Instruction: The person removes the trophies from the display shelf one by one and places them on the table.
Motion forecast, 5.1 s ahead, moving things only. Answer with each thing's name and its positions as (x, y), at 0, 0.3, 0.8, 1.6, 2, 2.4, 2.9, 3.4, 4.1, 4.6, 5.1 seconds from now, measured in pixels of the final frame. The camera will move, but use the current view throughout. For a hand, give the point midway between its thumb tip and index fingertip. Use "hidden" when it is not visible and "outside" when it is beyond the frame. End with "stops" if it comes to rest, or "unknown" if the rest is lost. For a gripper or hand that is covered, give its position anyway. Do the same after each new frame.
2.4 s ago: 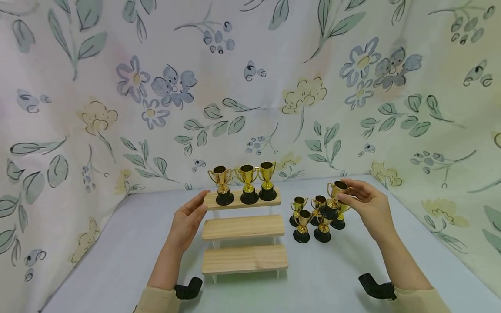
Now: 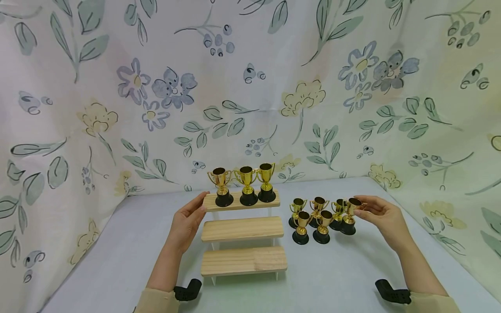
small gold trophy with black base: (351, 217) (349, 220) (346, 225) (345, 227) (344, 228) (344, 229) (344, 228) (344, 228) (345, 229) (348, 225) (348, 225)
right hand: (355, 206) (353, 209) (351, 215) (349, 217) (348, 218) (348, 219) (349, 220) (349, 219) (351, 217) (359, 204) (326, 190)

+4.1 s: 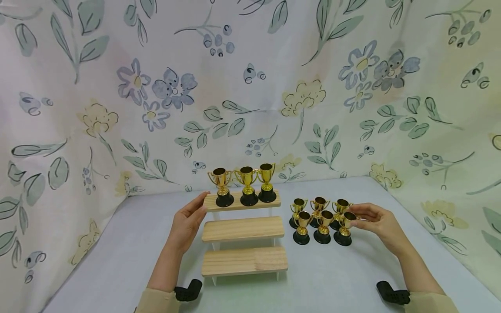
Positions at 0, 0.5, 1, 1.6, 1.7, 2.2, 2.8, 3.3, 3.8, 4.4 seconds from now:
right hand: (352, 217) (359, 204) (327, 190) (286, 178) (282, 176) (272, 168) (269, 169) (268, 171) (269, 171) (273, 173)

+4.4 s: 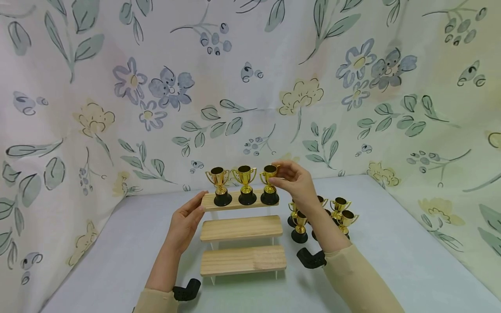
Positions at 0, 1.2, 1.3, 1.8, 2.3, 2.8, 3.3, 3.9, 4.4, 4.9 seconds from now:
small gold trophy with black base: (269, 185) (294, 189) (295, 190) (297, 197) (303, 204) (307, 212) (308, 221) (309, 230) (308, 239) (306, 242)
right hand: (271, 172) (296, 178) (298, 179) (300, 185) (306, 192) (310, 202) (311, 210) (310, 222) (309, 231) (308, 235)

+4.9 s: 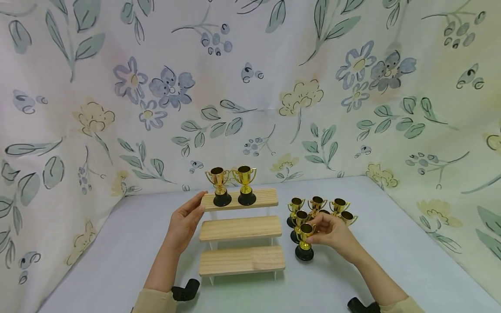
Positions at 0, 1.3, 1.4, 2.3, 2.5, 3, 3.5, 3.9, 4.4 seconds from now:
right hand: (308, 236) (306, 241) (306, 241) (305, 238) (304, 236) (303, 226) (301, 213) (290, 201) (269, 181)

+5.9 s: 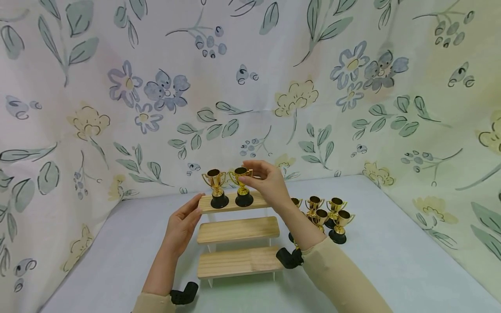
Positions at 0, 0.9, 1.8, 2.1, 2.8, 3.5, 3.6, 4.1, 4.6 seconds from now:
small gold trophy with black base: (243, 187) (244, 187) (258, 188) (267, 188) (294, 193) (318, 198) (320, 200) (328, 205) (331, 215)
right hand: (241, 171) (239, 172) (257, 173) (268, 173) (295, 178) (322, 183) (325, 185) (332, 190) (334, 202)

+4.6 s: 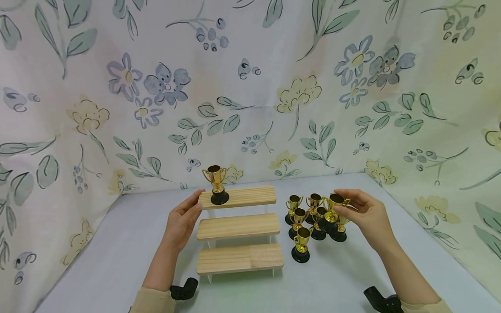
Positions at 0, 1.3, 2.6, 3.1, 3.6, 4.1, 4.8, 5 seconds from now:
small gold trophy with black base: (332, 214) (327, 239) (325, 244) stops
right hand: (335, 200) (328, 228) (327, 234) (326, 233) (326, 224) (318, 209) (277, 186) (265, 181)

